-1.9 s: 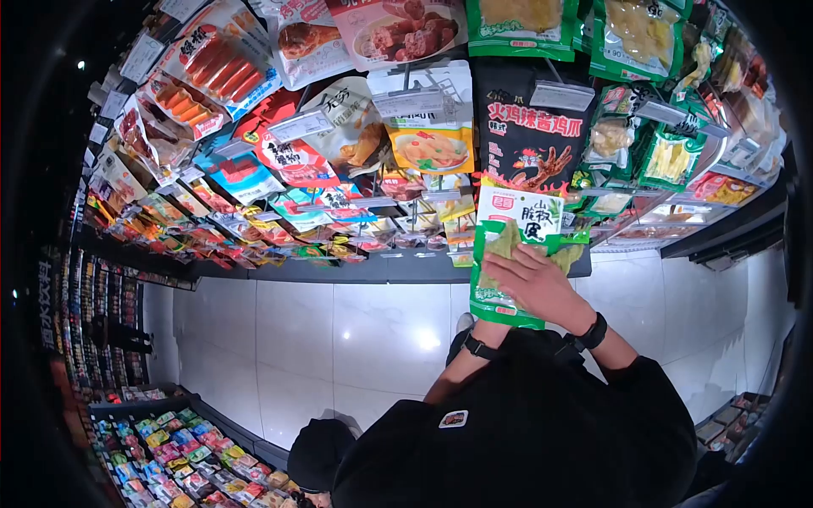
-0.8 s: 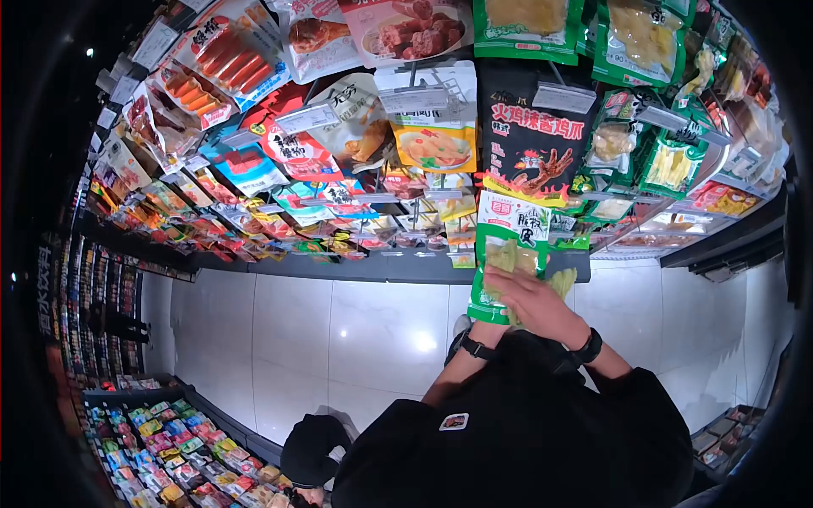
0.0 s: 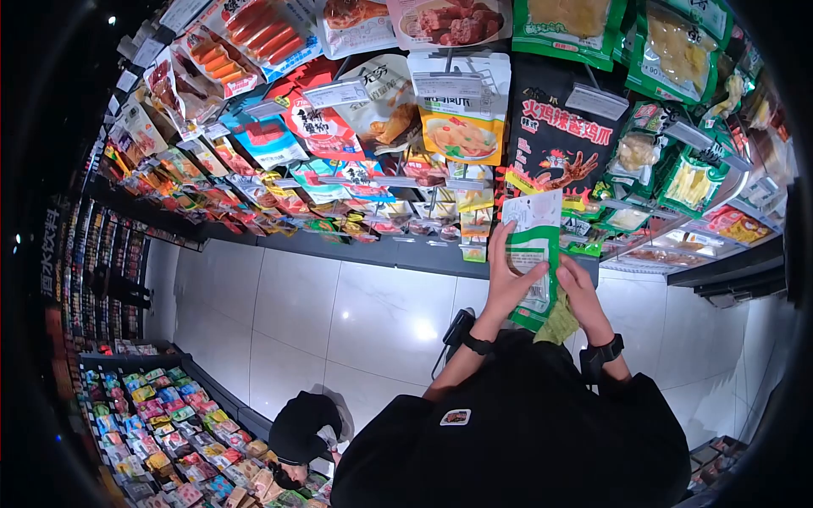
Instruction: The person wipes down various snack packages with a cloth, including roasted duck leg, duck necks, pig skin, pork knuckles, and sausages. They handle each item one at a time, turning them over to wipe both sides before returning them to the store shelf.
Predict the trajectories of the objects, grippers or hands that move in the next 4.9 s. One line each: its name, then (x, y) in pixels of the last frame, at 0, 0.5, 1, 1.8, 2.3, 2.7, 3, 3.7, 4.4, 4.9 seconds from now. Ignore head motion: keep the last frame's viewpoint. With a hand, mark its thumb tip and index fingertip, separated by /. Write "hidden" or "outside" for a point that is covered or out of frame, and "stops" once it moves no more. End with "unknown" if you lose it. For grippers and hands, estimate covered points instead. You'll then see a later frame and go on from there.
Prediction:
yellow-green cloth: (559, 320) (567, 324) (589, 269) (538, 254) (549, 223) (561, 225) (549, 256) (580, 235) (532, 262) (587, 321)
green and white crispy pig skin packet: (531, 260) (524, 271) hidden hidden hidden hidden hidden (548, 270) (521, 255) (562, 262)
left hand: (543, 265)/(513, 225) (477, 260)/(517, 250) unknown
right hand: (555, 274)/(549, 256) (561, 281)/(556, 270) (594, 261)/(598, 245) (515, 298)/(501, 273) (540, 254)/(533, 228) (553, 260)/(549, 226) (542, 293)/(531, 264) (573, 267)/(566, 237) (531, 282)/(533, 251) (586, 287)/(585, 276)

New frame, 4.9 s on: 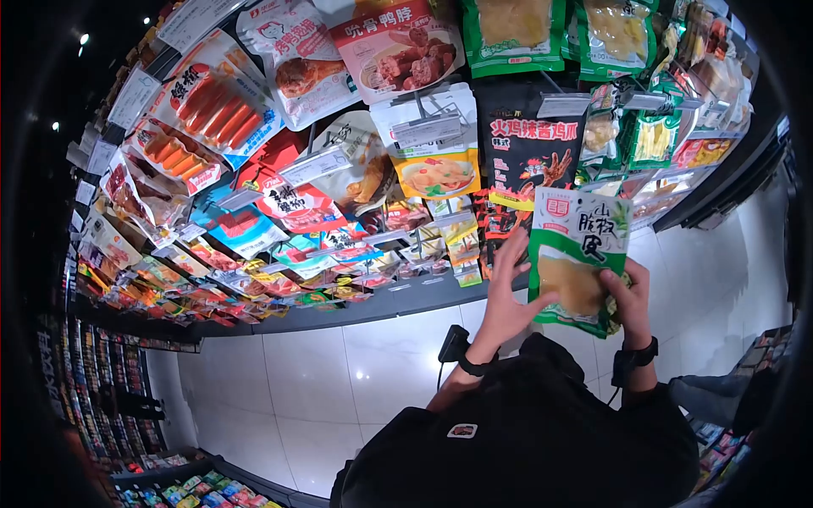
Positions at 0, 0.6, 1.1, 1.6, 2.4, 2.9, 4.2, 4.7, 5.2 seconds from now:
yellow-green cloth: (616, 302) (650, 232) (649, 234) (636, 230) (631, 244) (631, 249) (619, 258) (619, 266) (606, 291)
green and white crispy pig skin packet: (577, 262) (587, 92) (555, 27) (532, 5) (544, 11) (545, 22) (530, 11) outside (522, 10)
left hand: (562, 292)/(540, 237) (583, 146)/(569, 138) (561, 55)/(544, 57) (539, 25)/(526, 37) (544, 29)/(528, 26) (541, 34)/(532, 39) (529, 26)/(518, 31) (515, 37)/(477, 19) (650, 424)/(695, 379)
right hand: (606, 274)/(599, 265) (670, 195)/(652, 188) (659, 200)/(646, 196) (645, 198)/(632, 197) (639, 212)/(627, 211) (636, 216)/(624, 214) (629, 223)/(616, 222) (629, 233)/(616, 231) (615, 259)/(603, 258)

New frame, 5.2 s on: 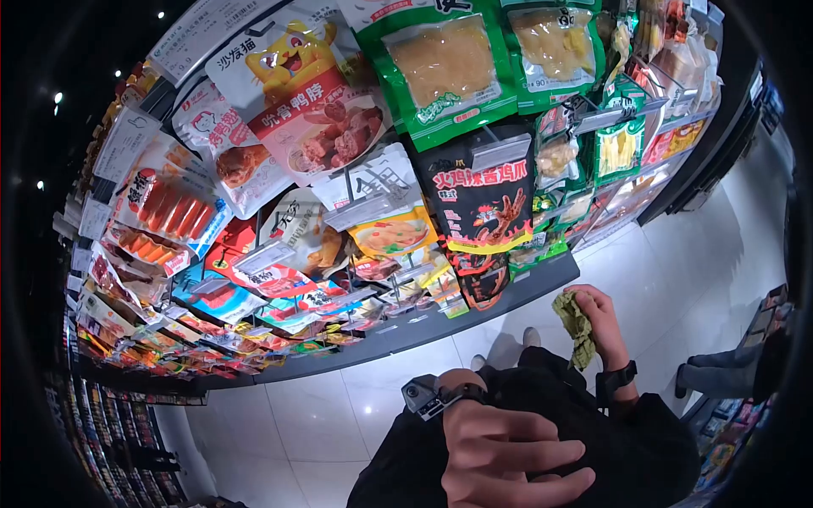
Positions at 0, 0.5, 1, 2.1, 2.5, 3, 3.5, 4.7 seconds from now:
yellow-green cloth: (575, 328) (619, 289) (640, 265) (645, 263) (650, 276) (625, 311) (604, 307) (603, 271)
green Youyou pig skin packet: (554, 43) (554, 43) (554, 31) (643, 187) (609, 278) (583, 318) (583, 324) (576, 304)
left hand: outside (578, 105)/(538, 76) (560, 73)/(525, 66) (624, 250)/(582, 208) (598, 309)/(578, 278) (548, 329)/(566, 314) (549, 320)/(574, 301) (552, 312)/(570, 290)
right hand: (582, 294)/(570, 294) (617, 262)/(606, 265) (637, 240)/(628, 245) (634, 234)/(622, 235) (630, 264)/(620, 254) (626, 288)/(617, 281) (597, 332)/(587, 307) (606, 294)/(598, 271)

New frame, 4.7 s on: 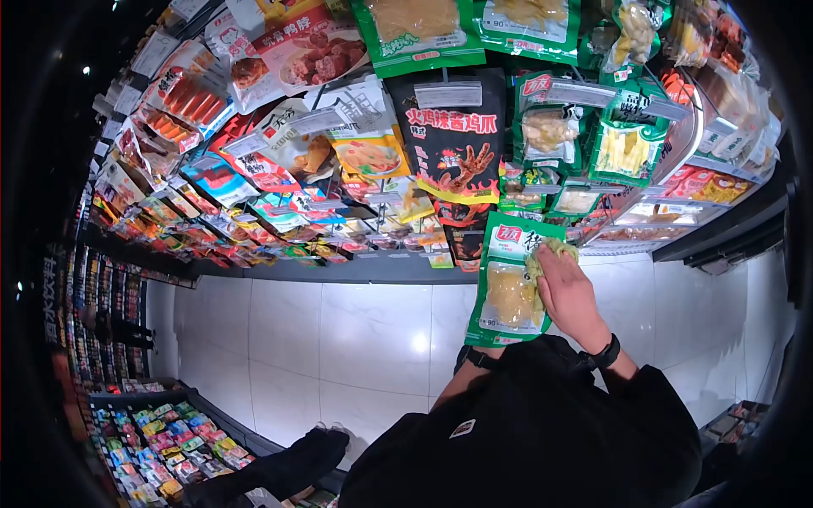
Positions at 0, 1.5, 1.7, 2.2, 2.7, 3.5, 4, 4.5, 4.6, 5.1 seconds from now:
yellow-green cloth: (549, 258) (513, 273) (519, 244) (523, 257) (514, 272) (553, 325) (553, 315) (519, 269) (524, 246) (517, 247)
green Youyou pig skin packet: (514, 282) hidden hidden (496, 265) (488, 260) (516, 268) (502, 282) (511, 283) (513, 287) (505, 280)
right hand: (545, 284)/(543, 254) (503, 309)/(488, 290) (510, 289)/(498, 266) (513, 289)/(502, 262) (512, 299)/(490, 280) (550, 273)/(542, 260) (549, 282)/(547, 271) (506, 310)/(494, 281) (509, 289)/(501, 257) (504, 277)/(492, 253)

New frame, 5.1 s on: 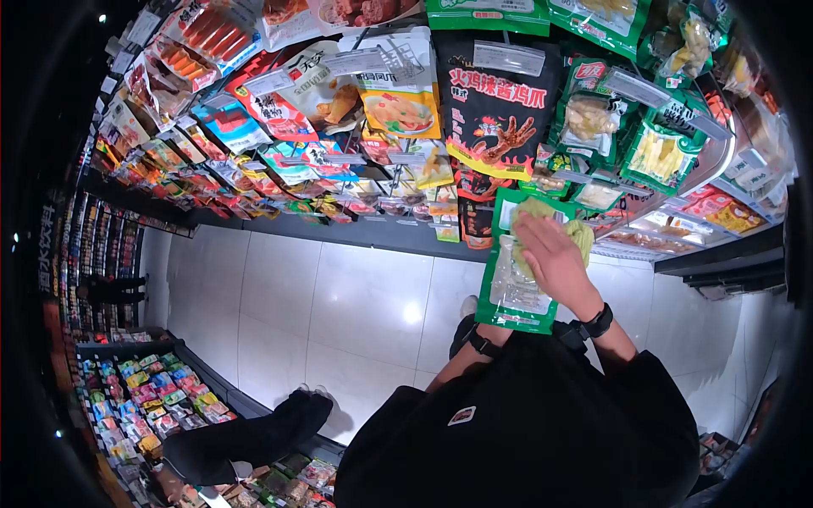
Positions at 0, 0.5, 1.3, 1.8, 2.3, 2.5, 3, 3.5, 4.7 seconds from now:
yellow-green cloth: (549, 229) (542, 251) (550, 249) (577, 225) (564, 225) (561, 255) (589, 318) (647, 257) (641, 237)
green Youyou pig skin packet: (526, 262) (515, 250) (517, 235) (541, 254) (547, 266) (529, 254) (575, 246) (620, 114) outside
left hand: (505, 257)/(536, 245) (505, 256)/(525, 239) (509, 238)/(532, 224) (521, 248)/(545, 237) (528, 258)/(551, 248) (527, 257)/(549, 247) (569, 273)/(555, 211) (590, 156)/(584, 123) outside
right hand: (531, 259)/(523, 231) (534, 284)/(518, 263) (546, 285)/(528, 269) (593, 232)/(586, 207) (579, 242)/(568, 219) (554, 283)/(541, 267) (599, 264)/(593, 258) (684, 197)/(666, 181) (658, 200)/(645, 191)

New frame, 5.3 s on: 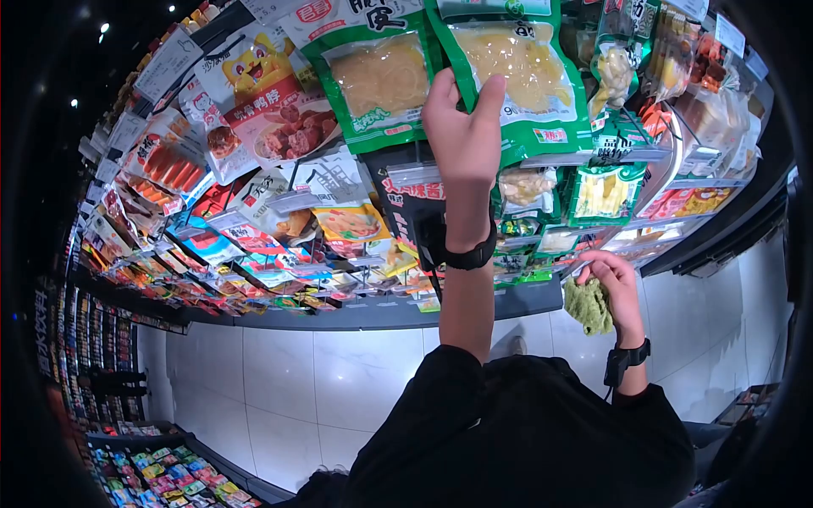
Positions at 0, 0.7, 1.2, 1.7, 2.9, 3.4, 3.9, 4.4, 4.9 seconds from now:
yellow-green cloth: (588, 304) (584, 332) (580, 352) (645, 319) (643, 311) (666, 307) (648, 347) (618, 340) (559, 335)
green pork knuckle packet: (615, 61) (615, 61) (615, 61) (627, 61) (692, 122) (652, 247) (620, 315) (561, 345) (567, 361)
left hand: (500, 77)/(491, 72) (561, 237)/(549, 186) (607, 397)/(627, 390) (622, 112)/(582, 103) (680, 138)/(649, 100) (618, 286)/(593, 253) (605, 348)/(589, 311) (521, 342)/(556, 326) (530, 348)/(560, 339)
right hand: (599, 263)/(583, 257) (598, 296)/(584, 290) (594, 318)/(581, 313) (653, 287)/(642, 285) (647, 279)/(638, 279) (668, 275)/(658, 276) (632, 322)/(627, 320) (633, 338)/(628, 312) (571, 355)/(559, 342)

